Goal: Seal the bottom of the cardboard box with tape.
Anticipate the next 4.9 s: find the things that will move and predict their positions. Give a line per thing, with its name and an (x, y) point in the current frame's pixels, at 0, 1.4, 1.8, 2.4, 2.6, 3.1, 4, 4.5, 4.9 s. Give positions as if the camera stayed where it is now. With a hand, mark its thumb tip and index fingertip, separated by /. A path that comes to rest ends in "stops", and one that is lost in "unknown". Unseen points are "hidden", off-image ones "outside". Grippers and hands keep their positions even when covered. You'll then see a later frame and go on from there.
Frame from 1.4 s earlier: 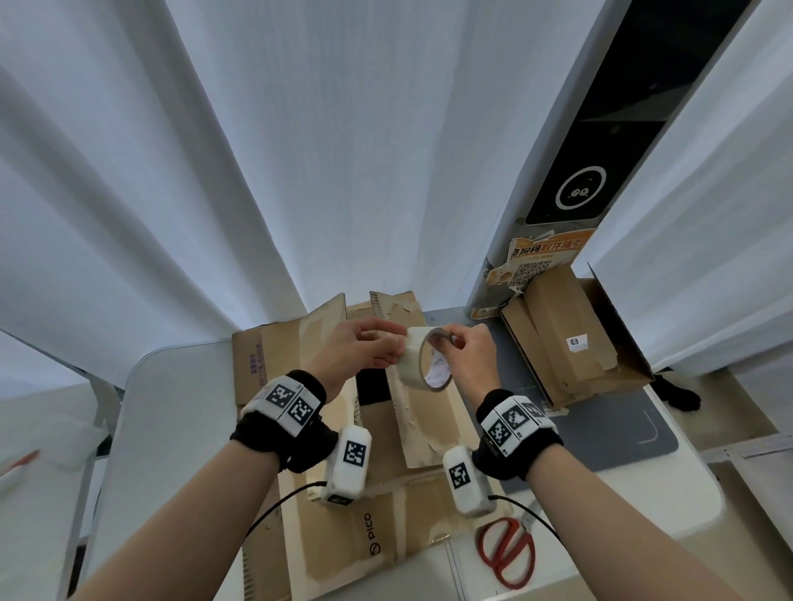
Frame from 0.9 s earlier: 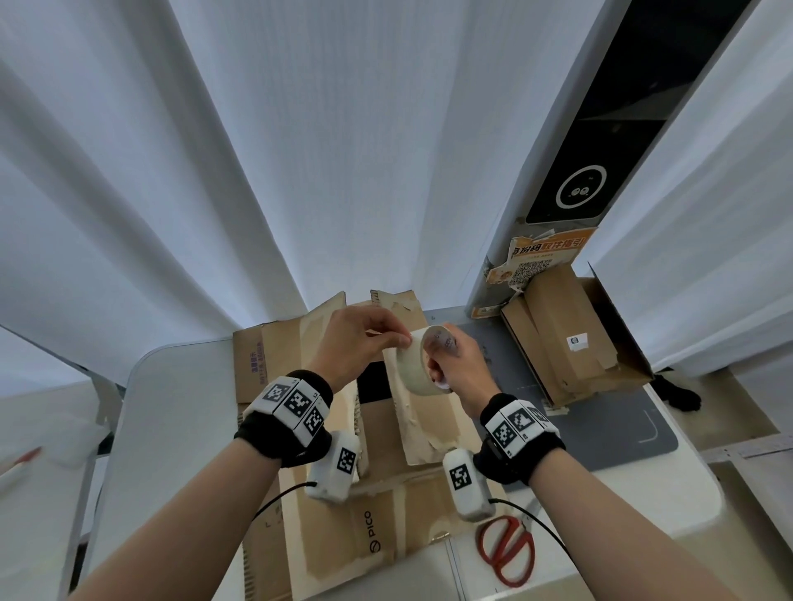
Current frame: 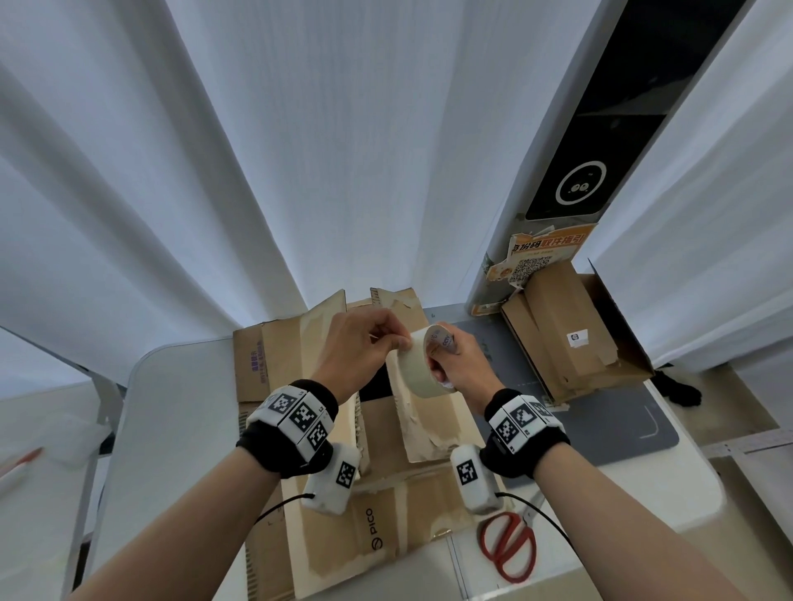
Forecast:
roll of clear tape: (426, 361) (435, 356) (437, 366) (439, 371) (438, 370) (434, 365) (439, 350) (438, 353) (428, 366)
left hand: (404, 342)/(405, 342) (413, 340)/(406, 344) (421, 359)/(406, 353) (418, 363)/(414, 362) (414, 363)/(413, 364) (409, 357)/(406, 360) (398, 328)/(397, 330) (384, 329)/(414, 303) (394, 328)/(431, 322)
right hand: (426, 342)/(427, 349) (445, 327)/(441, 327) (446, 335)/(441, 337) (443, 338)/(442, 339) (443, 337)/(443, 340) (444, 333)/(441, 333) (460, 333)/(457, 318) (454, 329)/(452, 325) (432, 339)/(422, 333)

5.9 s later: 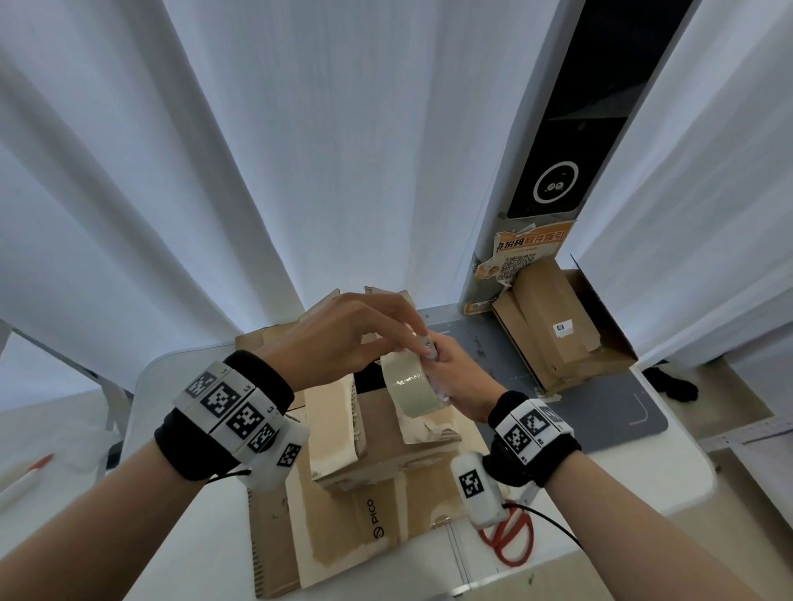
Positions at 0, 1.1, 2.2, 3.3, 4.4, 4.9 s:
roll of clear tape: (413, 378) (426, 388) (388, 345) (371, 332) (361, 317) (358, 324)
left hand: (416, 342)/(437, 345) (405, 354)/(424, 348) (334, 314)/(353, 318) (333, 325)/(346, 306) (330, 289)/(345, 284) (338, 306)/(349, 299)
right hand: (406, 356)/(389, 343) (407, 367)/(395, 361) (397, 328)/(391, 329) (380, 350)/(392, 342) (367, 326)/(359, 342) (365, 331)/(352, 346)

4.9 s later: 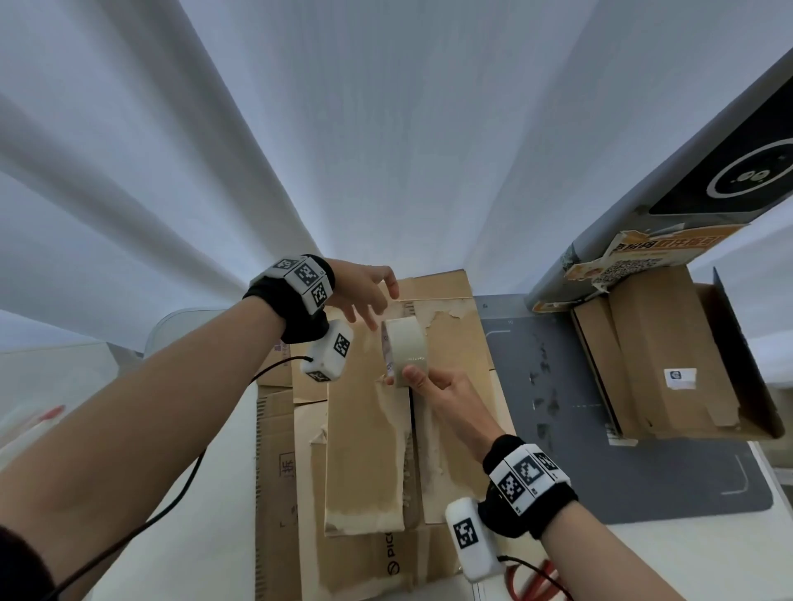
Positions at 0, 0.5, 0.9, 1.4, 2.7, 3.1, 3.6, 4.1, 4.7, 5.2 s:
roll of clear tape: (404, 351) (406, 352) (415, 343) (410, 337) (411, 327) (411, 325) (406, 332) (408, 329) stops
left hand: (379, 312)/(396, 301) (394, 305)/(403, 294) (403, 295)/(409, 295) (408, 294)/(411, 290) (406, 291)/(407, 291) (409, 293)/(411, 293) (408, 288)/(410, 291) (411, 291)/(411, 292) (409, 297)/(410, 298) (411, 295)/(406, 297)
right hand: (413, 368)/(392, 377) (399, 382)/(397, 376) (408, 370)/(409, 369) (397, 373)/(393, 362) (410, 357)/(403, 353) (412, 355)/(406, 348) (411, 363)/(399, 353) (410, 362)/(400, 349) (410, 358)/(398, 349) (411, 355)/(399, 346)

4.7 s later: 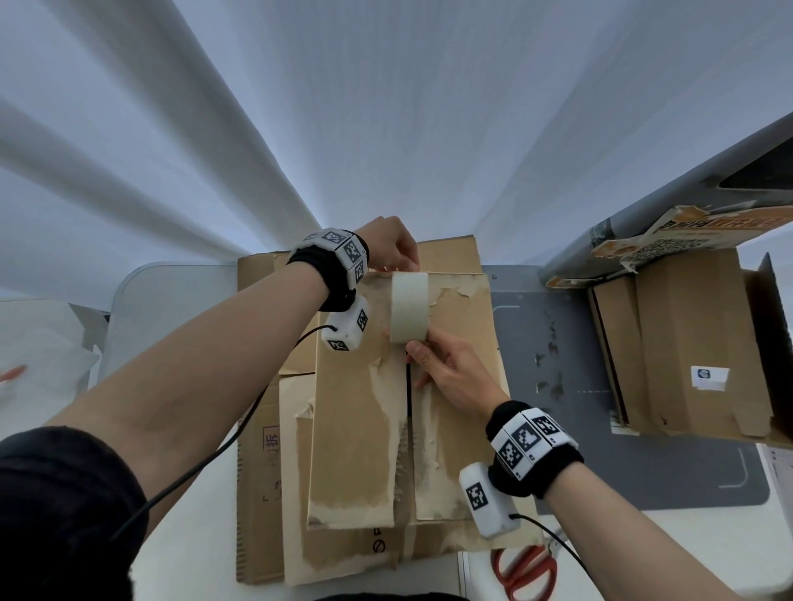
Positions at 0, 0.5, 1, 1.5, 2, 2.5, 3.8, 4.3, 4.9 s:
roll of clear tape: (409, 307) (410, 305) (412, 306) (413, 331) (409, 337) (407, 338) (411, 361) stops
left hand: (412, 269)/(413, 270) (414, 267)/(409, 269) (406, 268)/(407, 267) (412, 271)/(407, 269) (421, 272)/(408, 279) (422, 287)/(412, 284) (384, 318)/(421, 287) (385, 321)/(421, 288) (393, 334)/(423, 299)
right hand: (410, 344)/(397, 332) (411, 340)/(398, 328) (414, 335)/(403, 336) (402, 358)/(401, 358) (405, 370)/(399, 363) (406, 369)/(399, 360) (409, 375)/(409, 397) (403, 393)/(395, 383) (400, 398)/(397, 380)

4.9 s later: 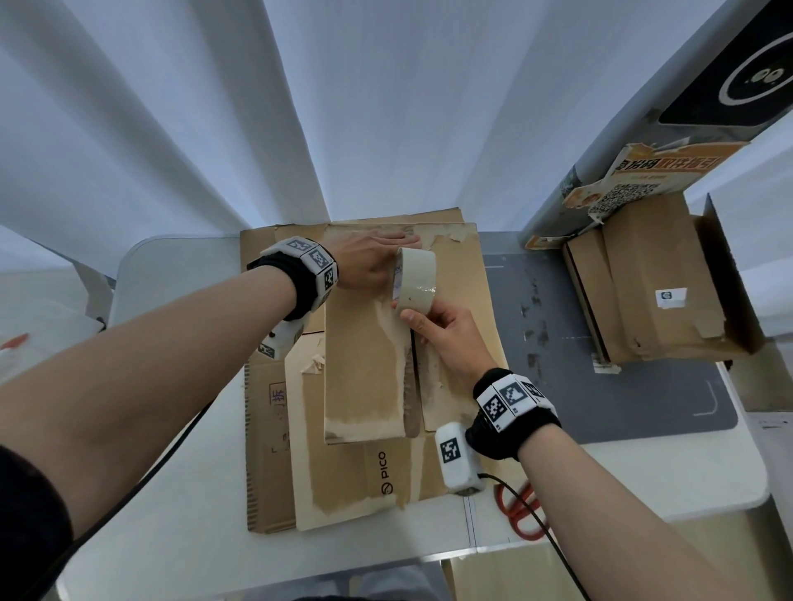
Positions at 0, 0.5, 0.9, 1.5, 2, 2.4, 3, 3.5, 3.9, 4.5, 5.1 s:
roll of clear tape: (415, 281) (417, 302) (418, 301) (421, 303) (407, 306) (415, 311) (415, 306) (416, 325) (417, 327) (417, 324) (408, 346)
left hand: (394, 268)/(419, 238) (388, 270)/(420, 239) (396, 277)/(418, 241) (403, 309)/(419, 256) (381, 317)/(414, 251) (384, 322)/(417, 253) (369, 349)/(412, 264) (371, 351)/(412, 260) (388, 350)/(414, 264) (387, 362)/(411, 280) (384, 355)/(423, 283)
right hand: (405, 312)/(401, 303) (416, 315)/(408, 313) (412, 335)/(409, 319) (419, 332)/(414, 318) (414, 335)/(407, 327) (424, 333)/(413, 325) (413, 345)/(408, 327) (420, 355)/(413, 340) (416, 365)/(410, 347) (418, 355)/(412, 340) (419, 373)/(411, 372)

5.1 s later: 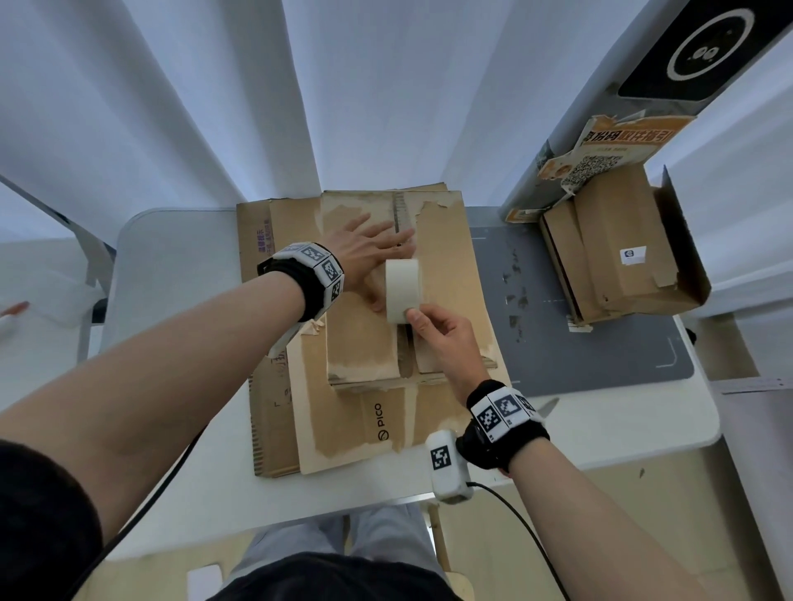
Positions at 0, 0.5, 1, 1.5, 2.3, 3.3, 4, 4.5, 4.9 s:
roll of clear tape: (403, 291) (407, 288) (410, 286) (413, 302) (412, 297) (418, 318) (416, 320) (418, 341) (421, 341)
left hand: (380, 306)/(414, 240) (381, 308)/(410, 237) (382, 309)/(409, 242) (383, 317)/(408, 243) (393, 334)/(409, 261) (389, 381)/(410, 275) (388, 381)/(408, 278) (385, 376)/(410, 278) (383, 372)/(420, 297)
right hand: (413, 314)/(406, 316) (412, 312)/(411, 314) (415, 306)/(408, 306) (424, 308)/(412, 310) (410, 321)/(404, 310) (412, 343)/(410, 331) (415, 343)/(410, 336) (416, 351)/(415, 357) (421, 354)/(413, 354)

